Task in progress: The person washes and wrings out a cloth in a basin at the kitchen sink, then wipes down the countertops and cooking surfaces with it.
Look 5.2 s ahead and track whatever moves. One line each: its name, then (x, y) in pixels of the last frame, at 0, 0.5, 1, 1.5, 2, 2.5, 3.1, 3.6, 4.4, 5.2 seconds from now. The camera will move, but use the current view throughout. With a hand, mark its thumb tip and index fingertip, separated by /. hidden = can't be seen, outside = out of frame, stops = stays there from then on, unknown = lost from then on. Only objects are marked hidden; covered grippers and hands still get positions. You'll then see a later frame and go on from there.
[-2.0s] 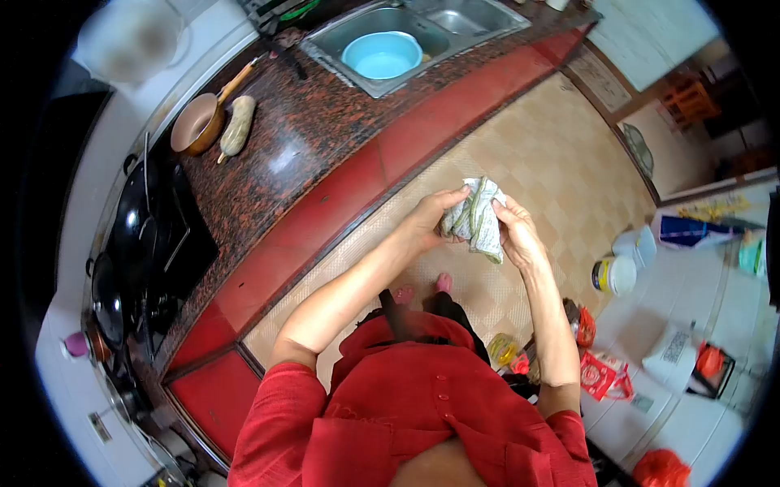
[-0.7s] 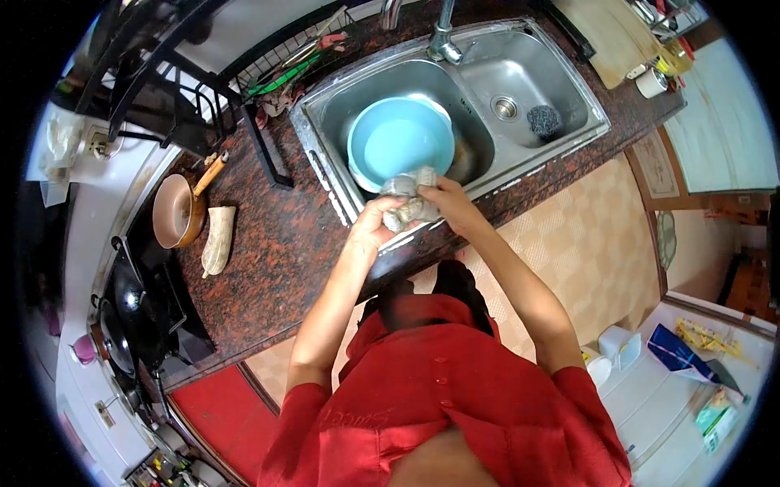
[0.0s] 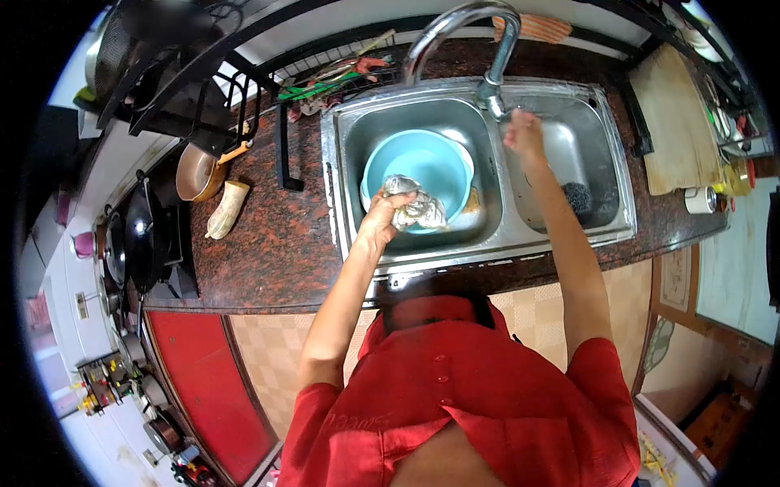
white striped dishcloth: (413, 205) (410, 166) (409, 141) (407, 138) (401, 159) (414, 174) (419, 184) (451, 189) (472, 209) (449, 200)
left hand: (413, 194)/(409, 181) (414, 157)/(414, 151) (407, 128)/(406, 120) (406, 127)/(410, 117) (384, 130)/(398, 138) (411, 142)/(418, 148) (419, 177)/(422, 176) (448, 183)/(449, 181) (469, 210)/(465, 204) (442, 193)/(437, 189)
right hand: (516, 109)/(517, 114) (505, 109)/(505, 112) (506, 111)/(505, 114) (434, 91)/(434, 88) (400, 139)/(399, 136) (419, 139)/(426, 150) (516, 96)/(514, 109) (545, 205)/(546, 198) (697, 111)/(705, 115) (701, 117)/(701, 107)

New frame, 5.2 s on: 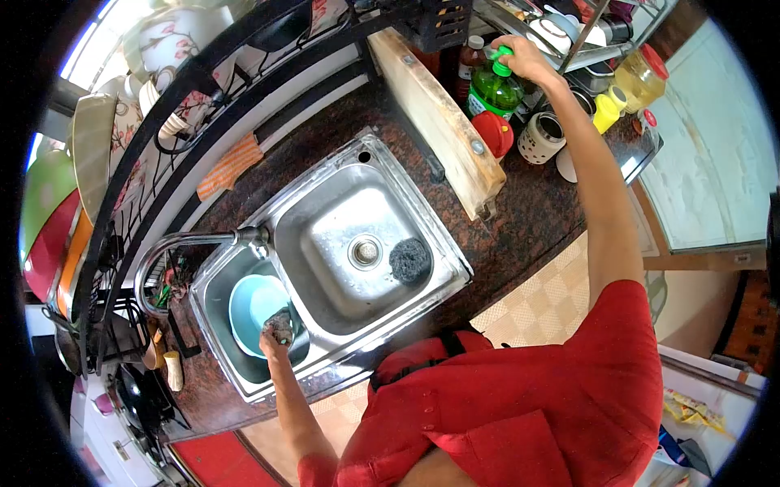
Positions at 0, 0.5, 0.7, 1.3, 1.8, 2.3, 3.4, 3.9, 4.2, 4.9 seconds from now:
white striped dishcloth: (280, 326) (282, 320) (283, 318) (281, 318) (278, 320) (269, 328) (245, 338) (251, 336) (254, 336) (233, 327)
left hand: (270, 326)/(268, 323) (273, 317)/(275, 316) (271, 314)/(273, 313) (268, 314)/(273, 312) (265, 318)/(270, 315) (251, 318)/(254, 320) (228, 324)/(234, 317) (244, 312)/(255, 313) (242, 311)/(256, 312) (217, 326)/(239, 317)
right hand: (499, 57)/(495, 43) (500, 42)/(484, 63) (502, 38)/(492, 50) (501, 42)/(499, 57) (502, 45)/(498, 60) (561, 69)/(540, 90) (233, 321)/(240, 316) (223, 317)/(234, 319) (240, 317)/(249, 318) (228, 330)/(231, 325)

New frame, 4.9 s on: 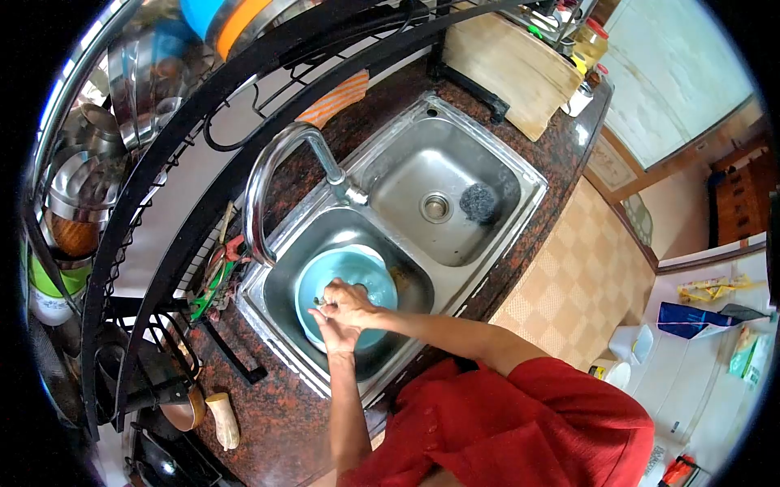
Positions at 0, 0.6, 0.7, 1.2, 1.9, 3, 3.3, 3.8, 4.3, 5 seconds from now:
white striped dishcloth: (331, 304) (345, 301) (344, 301) (353, 308) (336, 310) (336, 306) (350, 308) (342, 304) (326, 309) (331, 318)
left hand: (307, 310)/(332, 293) (322, 291)/(338, 283) (316, 292)/(331, 284) (333, 290)/(351, 286) (326, 300)/(339, 289) (333, 293)/(346, 287) (326, 292)/(337, 293) (344, 317)/(336, 305) (313, 300)/(319, 294) (332, 309)/(344, 299)
right hand: (327, 308)/(329, 301) (337, 282)/(344, 283) (348, 273)/(349, 273) (330, 277)/(340, 272) (321, 306)/(330, 299) (323, 321)/(335, 316) (341, 280)/(341, 281) (325, 283)/(329, 275) (312, 311)/(321, 305) (329, 328)/(322, 311)

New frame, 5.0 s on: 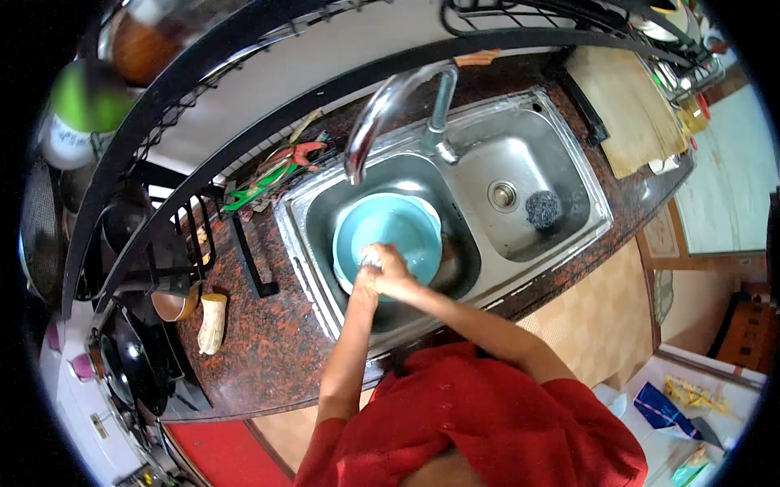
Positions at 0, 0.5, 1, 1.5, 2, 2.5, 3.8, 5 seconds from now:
white striped dishcloth: (372, 261) (384, 267) (382, 255) (381, 260) (357, 251) (375, 253) (380, 258) (391, 260)
left hand: (376, 252)/(392, 246) (351, 243)/(370, 245) (374, 270)/(381, 262) (370, 242)/(383, 244) (350, 239)/(369, 237) (350, 245)/(372, 247) (353, 252)/(383, 248) (371, 279)/(354, 290)
right hand: (367, 269)/(366, 251) (401, 250)/(402, 229) (377, 238)/(378, 233) (369, 238)/(377, 237) (345, 272)/(351, 263) (365, 225)/(373, 227) (382, 231)/(385, 229) (430, 258)/(435, 249)

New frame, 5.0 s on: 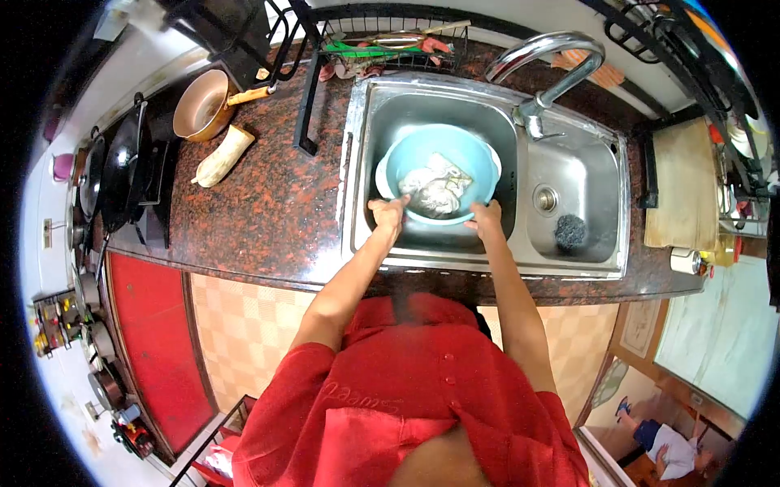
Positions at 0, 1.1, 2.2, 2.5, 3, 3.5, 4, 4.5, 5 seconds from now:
white striped dishcloth: (434, 187) (288, 237) (285, 231) (275, 220) (297, 239) (299, 235) (257, 234) (286, 234) (276, 235)
light blue plastic basin: (439, 174) (298, 225) (305, 222) stops
left hand: (404, 196)/(380, 198) (248, 250)/(238, 263) (280, 190)/(297, 196) (289, 199)/(298, 207) (290, 216)/(304, 218) (300, 237)/(284, 216) (271, 200)/(289, 205) (276, 205)/(286, 207) (276, 249)/(275, 211)
right hand: (471, 205)/(477, 202) (333, 278)/(349, 261) (277, 218)/(283, 206) (243, 236)/(252, 228) (278, 197)/(294, 199) (310, 230)/(301, 207) (238, 245)/(244, 235) (285, 210)/(303, 203) (283, 240)/(288, 208)

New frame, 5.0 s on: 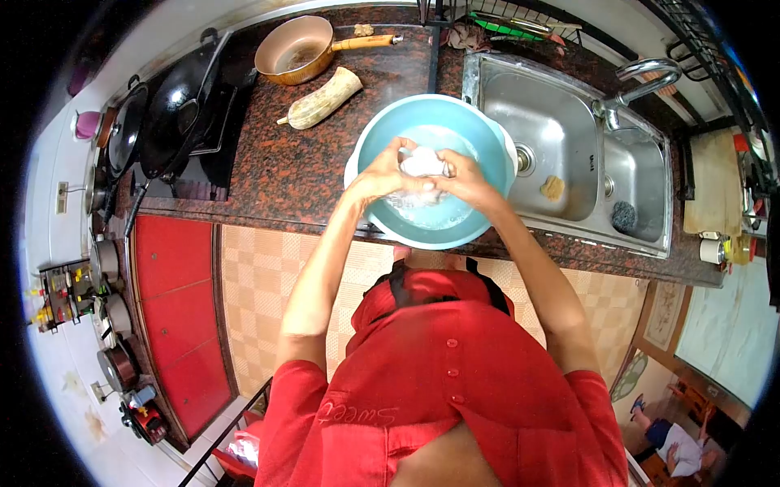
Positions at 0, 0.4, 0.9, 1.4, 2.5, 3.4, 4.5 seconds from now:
white striped dishcloth: (419, 174) (427, 177) (421, 163) (411, 149) (414, 174) (423, 173) (421, 180)
left hand: (431, 184)/(417, 150) (414, 189)/(408, 151) (420, 156)/(393, 149) (413, 137)/(427, 145) (405, 145)/(419, 157) (404, 150)/(408, 153) (414, 149)/(414, 156)
right hand: (427, 180)/(428, 150) (445, 167)/(459, 147) (421, 166)/(428, 151) (379, 173)/(396, 168) (402, 162)/(408, 150) (442, 141)/(449, 148) (411, 164)/(420, 140)

